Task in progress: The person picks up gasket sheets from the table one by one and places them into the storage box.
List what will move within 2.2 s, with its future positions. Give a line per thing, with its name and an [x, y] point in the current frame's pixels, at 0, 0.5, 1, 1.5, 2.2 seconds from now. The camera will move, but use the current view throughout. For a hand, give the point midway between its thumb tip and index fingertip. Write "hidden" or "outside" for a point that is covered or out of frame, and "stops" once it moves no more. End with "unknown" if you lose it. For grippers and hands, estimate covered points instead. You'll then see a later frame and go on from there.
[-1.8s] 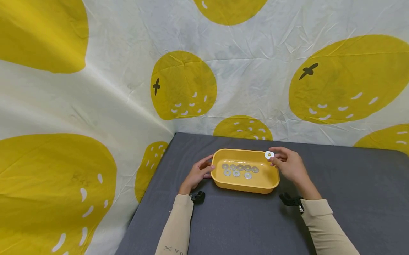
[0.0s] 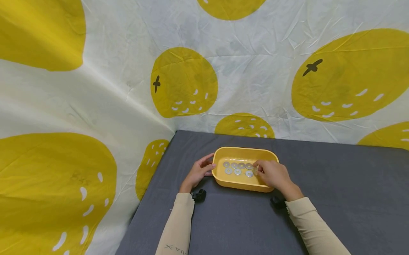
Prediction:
right hand: [260, 170] [260, 173] [262, 176] [261, 170] [263, 163]

